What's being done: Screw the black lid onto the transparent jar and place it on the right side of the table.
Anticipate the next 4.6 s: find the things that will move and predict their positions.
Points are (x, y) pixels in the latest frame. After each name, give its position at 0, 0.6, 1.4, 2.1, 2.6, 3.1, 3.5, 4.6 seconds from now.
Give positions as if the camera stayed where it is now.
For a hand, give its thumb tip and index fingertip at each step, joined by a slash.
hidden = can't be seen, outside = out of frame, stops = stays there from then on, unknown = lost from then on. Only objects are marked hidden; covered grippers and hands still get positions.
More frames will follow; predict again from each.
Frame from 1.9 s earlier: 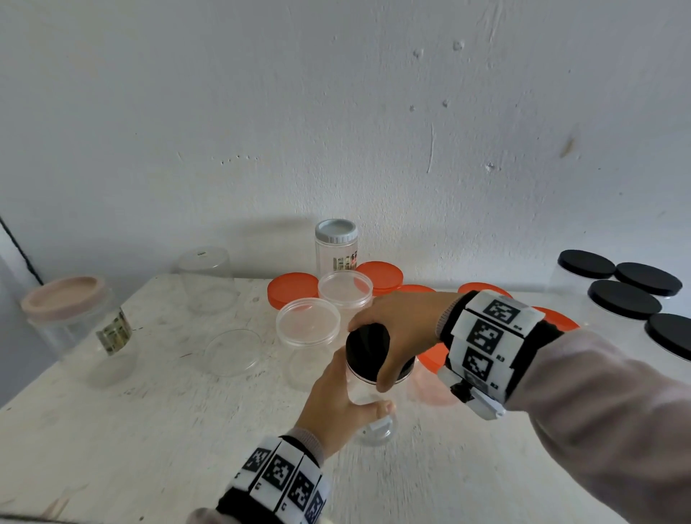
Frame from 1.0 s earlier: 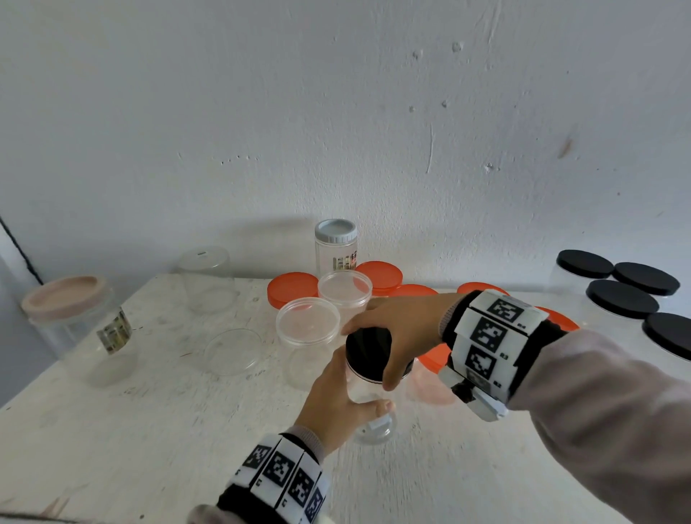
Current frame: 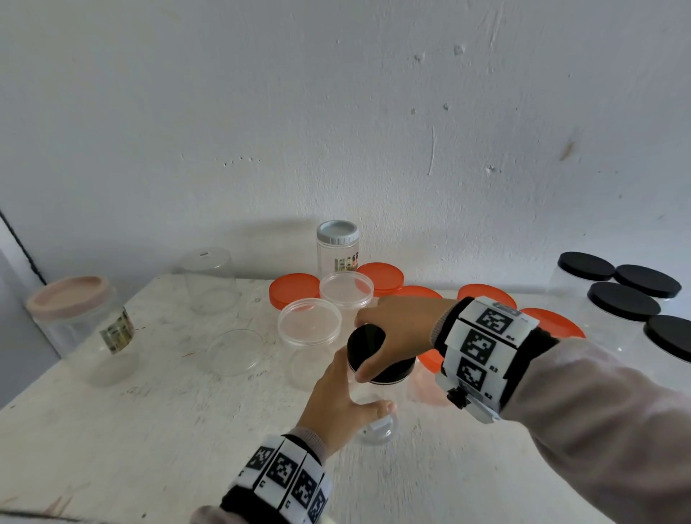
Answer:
right hand: (354, 378)/(351, 330) (372, 386)/(335, 337) (353, 380)/(346, 333) (349, 380)/(352, 330) (351, 379)/(350, 329) (349, 379)/(344, 328) (357, 384)/(342, 332) (355, 382)/(342, 331)

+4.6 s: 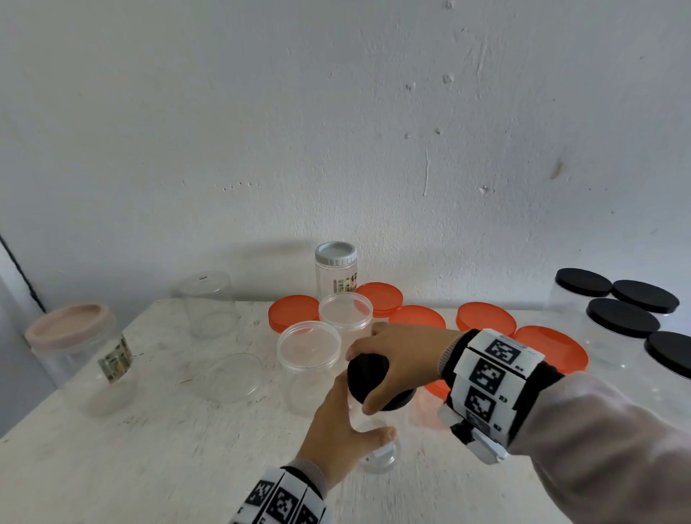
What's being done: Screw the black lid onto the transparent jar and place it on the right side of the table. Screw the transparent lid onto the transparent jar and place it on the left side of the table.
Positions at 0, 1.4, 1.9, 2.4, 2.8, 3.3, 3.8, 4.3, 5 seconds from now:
black lid: (379, 381) (378, 381) (376, 381) (460, 384) (611, 365) (587, 356) (539, 349) hidden hidden
transparent jar with small sticker: (378, 434) (378, 436) (378, 436) (437, 442) (586, 416) (572, 412) hidden hidden hidden
transparent lid: (233, 377) (233, 377) (233, 377) (233, 377) (233, 377) (237, 374) (230, 384) (147, 374) (131, 385)
left hand: (397, 428)/(368, 364) (397, 428)/(370, 369) (399, 429)/(374, 367) (274, 428)/(275, 422) (233, 375)/(217, 344) (244, 380)/(223, 357) (248, 397)/(218, 370) (173, 380)/(152, 353) (145, 388)/(132, 373)
right hand: (356, 408)/(342, 355) (370, 411)/(339, 357) (351, 397)/(345, 349) (446, 416)/(430, 359) (583, 384)/(595, 346) (569, 365)/(579, 351) (378, 318)/(389, 293) (193, 296)/(212, 284) (183, 311)/(207, 283)

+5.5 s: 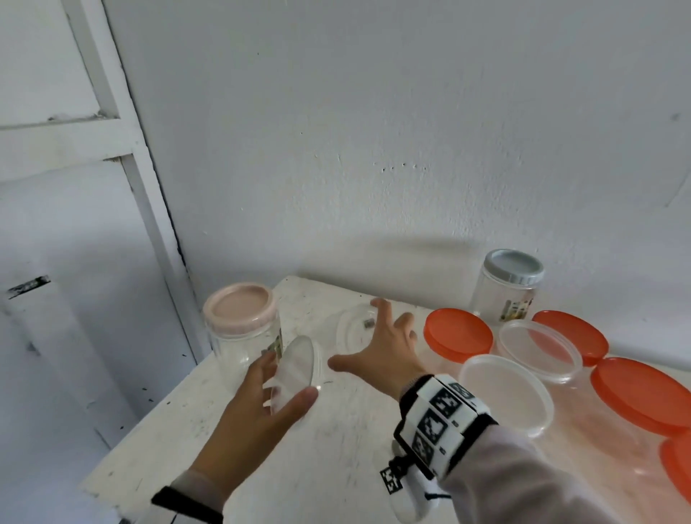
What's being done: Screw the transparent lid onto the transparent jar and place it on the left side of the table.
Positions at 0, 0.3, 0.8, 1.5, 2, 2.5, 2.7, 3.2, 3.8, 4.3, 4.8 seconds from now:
transparent lid: (295, 375) (299, 382) (330, 388) (358, 397) (405, 427) (419, 438) (410, 441) (404, 439) (404, 433) stops
plain transparent jar: (351, 340) (354, 396) (364, 448) (372, 423) (394, 445) (393, 452) (389, 460) (390, 467) stops
left hand: (316, 386)/(280, 342) (317, 398)/(286, 345) (355, 407)/(301, 339) (389, 419)/(321, 343) (432, 471)/(367, 368) (448, 488)/(387, 371) (433, 512)/(362, 376) outside/(393, 417) stops
right hand: (329, 362)/(367, 301) (358, 443)/(394, 360) outside/(411, 413) (391, 523)/(408, 405) (409, 523)/(418, 406) (409, 521)/(420, 405) outside/(431, 395) (402, 496)/(369, 381) (372, 483)/(381, 391) (371, 473)/(383, 391) (377, 467)/(395, 391)

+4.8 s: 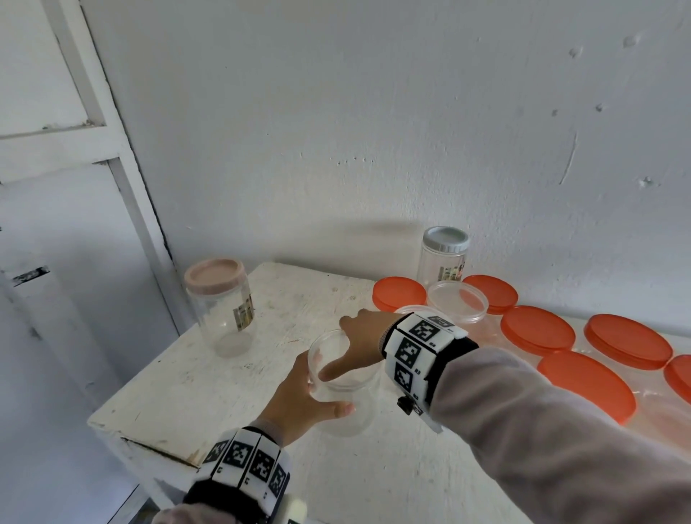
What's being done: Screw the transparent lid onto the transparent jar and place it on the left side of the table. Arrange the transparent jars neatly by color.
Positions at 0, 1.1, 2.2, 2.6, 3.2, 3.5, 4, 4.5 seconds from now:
transparent lid: (342, 359) (343, 362) (351, 338) (351, 347) stops
plain transparent jar: (345, 398) (345, 400) (351, 371) stops
labelled jar with pink lid: (222, 307) (222, 307) (222, 307) (222, 307) (228, 302) (274, 259) (309, 238) (307, 238)
labelled jar with pale blue lid: (443, 259) (443, 259) (443, 259) (440, 255) (441, 262) (400, 250) (355, 244) (351, 244)
left hand: (357, 409)/(331, 348) (358, 409)/(328, 346) (360, 374)/(336, 320) (284, 305)/(287, 274) (243, 291)/(234, 252) (292, 237)/(267, 221) (327, 231)/(303, 211) (316, 232)/(298, 214)
right hand: (317, 378)/(340, 334) (316, 393)/(316, 333) (370, 273)/(381, 245) (419, 242)/(437, 223) (417, 242)/(438, 227) (392, 249)/(387, 220) (364, 243)/(338, 217) (342, 239)/(337, 211)

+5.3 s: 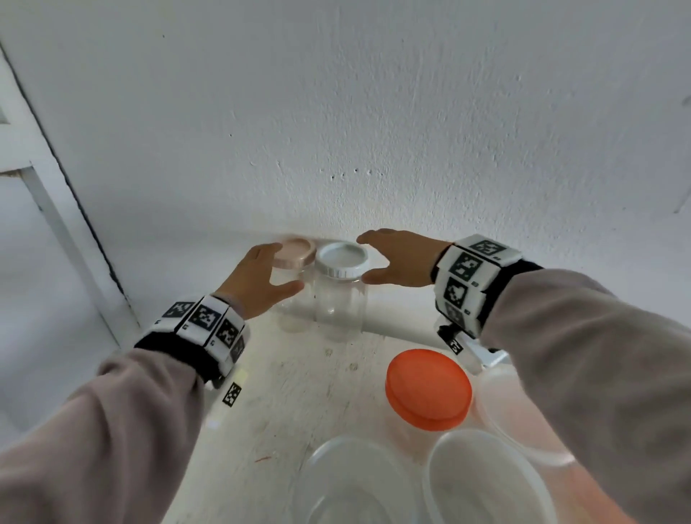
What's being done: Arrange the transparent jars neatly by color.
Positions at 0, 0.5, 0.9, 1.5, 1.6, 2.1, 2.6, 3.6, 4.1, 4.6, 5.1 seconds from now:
transparent lid: (354, 486) (354, 486) (336, 471) (375, 265) (387, 270) (407, 295) (401, 300) stops
plain transparent jar: (352, 512) (352, 512) (340, 511) (376, 298) (386, 302) (405, 321) stops
transparent jar with clear lid: (486, 485) (486, 485) (453, 501) (481, 279) (481, 292) (467, 315) (457, 318) (486, 326) stops
transparent jar with clear lid: (523, 425) (523, 425) (523, 425) (523, 425) (523, 425) (523, 425) (523, 425) (523, 425) (536, 458) (395, 503) (378, 417)
small jar with orange lid: (426, 404) (426, 404) (426, 404) (426, 404) (426, 404) (426, 404) (426, 404) (426, 404) (426, 404) (426, 403) (481, 378)
left hand: (301, 282)/(278, 242) outside/(369, 396) outside/(354, 414) (404, 309)/(373, 234) (413, 309)/(383, 238) (428, 321)/(397, 267) (418, 317)/(391, 280) (508, 373)/(477, 322) (570, 501)/(498, 368) outside/(358, 401) (405, 466)/(344, 337)
right hand: (361, 275)/(358, 241) (439, 477)/(422, 391) outside/(434, 421) (498, 324)/(504, 228) (496, 331)/(495, 246) (474, 342)/(472, 287) (456, 341)/(468, 295) (527, 339)/(526, 300) (599, 433)/(582, 382) (432, 413)/(449, 348) (462, 392)/(505, 322)

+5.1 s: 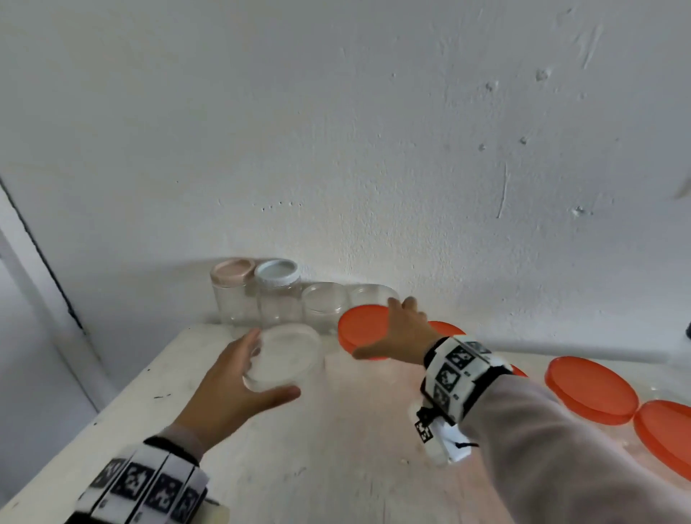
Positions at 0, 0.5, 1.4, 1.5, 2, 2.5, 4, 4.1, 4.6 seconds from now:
transparent jar with clear lid: (285, 373) (347, 278) (351, 267) stops
small jar with orange lid: (370, 346) (450, 315) (441, 315) (441, 315) (447, 318) (450, 320) (435, 314) (433, 309) (438, 295)
small jar with orange lid: (448, 333) (448, 333) (448, 333) (448, 333) (448, 333) (448, 333) (437, 363) (435, 358) (440, 338)
wide jar with orange lid: (517, 373) (517, 373) (517, 373) (517, 373) (517, 373) (517, 373) (493, 403) (490, 396) (495, 358)
wide jar with orange lid: (547, 464) (547, 464) (547, 464) (547, 464) (547, 464) (570, 472) (495, 354) (492, 348) (500, 314)
left hand: (297, 396)/(264, 325) (368, 283)/(328, 237) (371, 258)/(321, 225) (373, 260)/(323, 223) (431, 309)/(402, 266) (461, 318)/(416, 276) (451, 365)/(421, 343) (446, 356)/(414, 337) (445, 333)/(414, 318)
right hand: (352, 354)/(389, 305) (430, 315)/(473, 293) (424, 321)/(459, 290) (423, 321)/(461, 285) (496, 378)/(516, 336) (532, 477)/(564, 399) (479, 413)/(513, 371) (473, 401)/(511, 364) (476, 354)/(524, 336)

